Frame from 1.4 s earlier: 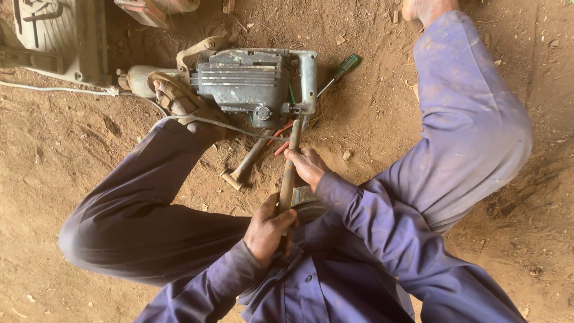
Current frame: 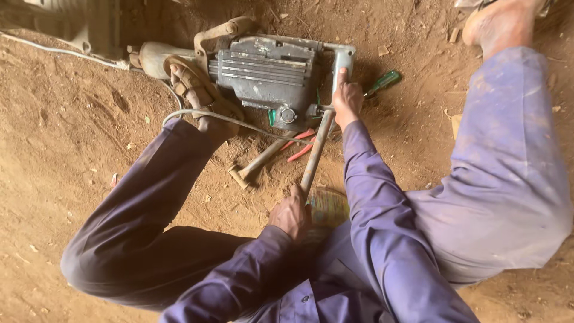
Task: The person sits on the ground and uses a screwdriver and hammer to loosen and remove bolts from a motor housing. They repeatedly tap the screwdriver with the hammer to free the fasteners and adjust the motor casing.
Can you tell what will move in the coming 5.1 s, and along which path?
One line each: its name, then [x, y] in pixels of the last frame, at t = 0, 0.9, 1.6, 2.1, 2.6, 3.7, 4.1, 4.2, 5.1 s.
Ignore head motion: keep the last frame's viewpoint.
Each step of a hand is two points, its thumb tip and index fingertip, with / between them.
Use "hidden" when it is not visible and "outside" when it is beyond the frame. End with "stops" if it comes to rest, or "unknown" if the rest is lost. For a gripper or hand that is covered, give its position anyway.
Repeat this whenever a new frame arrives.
long metal pipe: [313, 161] [311, 157] [311, 151] [295, 161] [306, 183] [308, 167] stops
steel hex key: [324, 108] [325, 108] [324, 107] [324, 119] [326, 113] [334, 106] [336, 99] stops
left hand: [302, 204]/[295, 195] [304, 196]/[294, 191] [300, 184]/[296, 184] [268, 187]/[263, 187] [295, 223]/[301, 191] [248, 196]/[258, 162] [253, 199]/[262, 167] [252, 198]/[263, 163] [255, 196]/[266, 162]
right hand: [344, 62]/[343, 87] [345, 63]/[341, 90] [347, 72]/[344, 87] [322, 107]/[330, 112] [321, 116]/[323, 121] [341, 92]/[339, 93] [337, 84]/[338, 86] stops

